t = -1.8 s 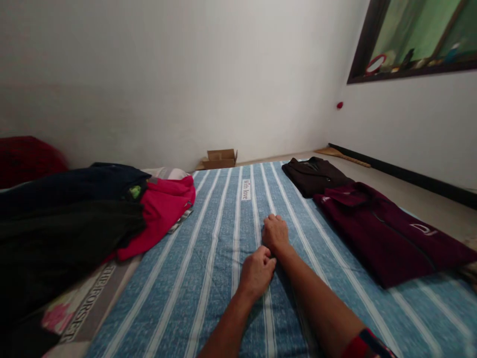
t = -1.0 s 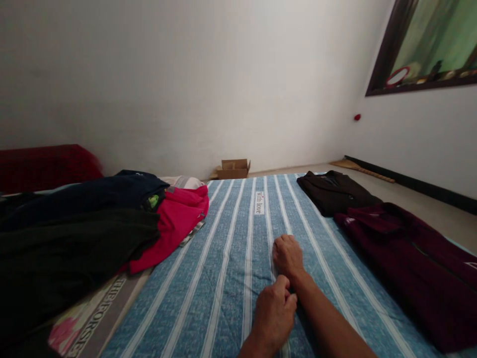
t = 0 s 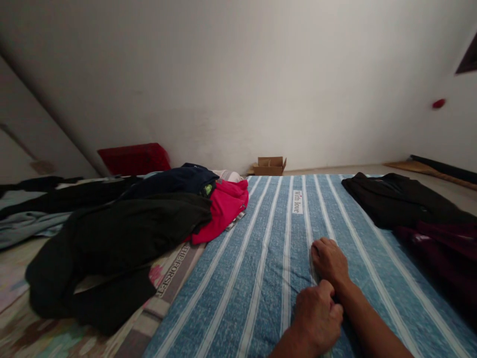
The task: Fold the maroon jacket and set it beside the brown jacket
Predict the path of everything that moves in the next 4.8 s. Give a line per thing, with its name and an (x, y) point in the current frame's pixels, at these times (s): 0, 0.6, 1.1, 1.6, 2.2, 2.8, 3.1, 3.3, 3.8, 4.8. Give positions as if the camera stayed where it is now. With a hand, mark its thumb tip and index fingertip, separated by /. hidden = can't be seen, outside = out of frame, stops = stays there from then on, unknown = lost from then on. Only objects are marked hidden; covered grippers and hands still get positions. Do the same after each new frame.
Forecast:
dark green jacket: (119, 244) (119, 244) (119, 244) (119, 244) (119, 244) (119, 244) (119, 244) (119, 244) (108, 245) hidden
left hand: (338, 310)/(337, 304) (339, 312)/(338, 304) (340, 313)/(338, 304) (339, 312)/(337, 303) (340, 312)/(337, 304) (339, 312)/(337, 304) (325, 295)/(320, 287) (263, 226)/(262, 222) (208, 198)/(198, 184) unknown

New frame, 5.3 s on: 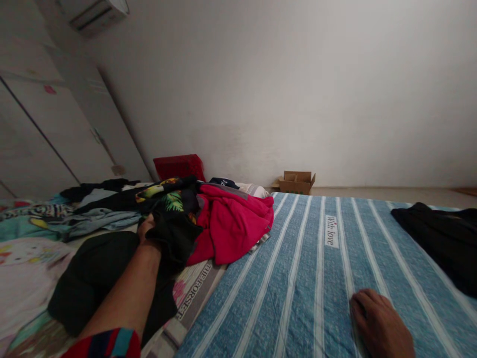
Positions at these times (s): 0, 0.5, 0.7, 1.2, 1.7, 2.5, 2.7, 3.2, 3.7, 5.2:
dark green jacket: hidden (123, 263) (125, 268) (131, 273) (133, 271) (159, 270) (136, 272) (246, 333) (257, 321) (295, 326)
navy blue garment: hidden (165, 176) (179, 199) (189, 213) stops
black garment with yellow-green print: hidden (177, 188) (201, 186) (161, 261) stops
right hand: (353, 302)/(351, 310) (354, 303)/(352, 306) (354, 303)/(352, 308) (353, 305)/(351, 311) (354, 304)/(351, 308) (353, 300)/(351, 308) (353, 300)/(351, 307) (357, 309)/(352, 313) (360, 311)/(351, 309) (365, 314)/(362, 311)

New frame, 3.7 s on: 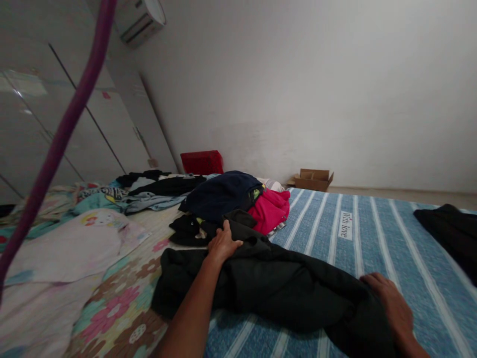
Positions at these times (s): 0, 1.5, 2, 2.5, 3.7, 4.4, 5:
dark green jacket: (272, 285) (304, 290) (293, 290) (286, 280) (296, 284) (293, 271) (279, 272)
left hand: (240, 241)/(229, 225) (311, 285)/(305, 245) (286, 271)/(292, 268) (360, 249)/(365, 242) (306, 253)/(302, 236) (275, 223)/(272, 224) (268, 232)/(267, 236)
right hand: (364, 288)/(357, 287) (370, 294)/(368, 293) unknown

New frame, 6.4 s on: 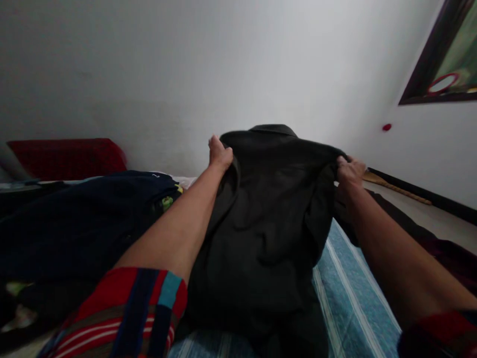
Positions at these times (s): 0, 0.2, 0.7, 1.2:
dark green jacket: (265, 234) (266, 260) (261, 264) (254, 266)
left hand: (227, 151)/(219, 139) (237, 200)/(239, 198) (206, 270)/(206, 276) (195, 300)/(190, 299)
right hand: (338, 157)/(335, 160) (317, 200)/(317, 196) (318, 249)/(322, 245) (309, 283)/(311, 267)

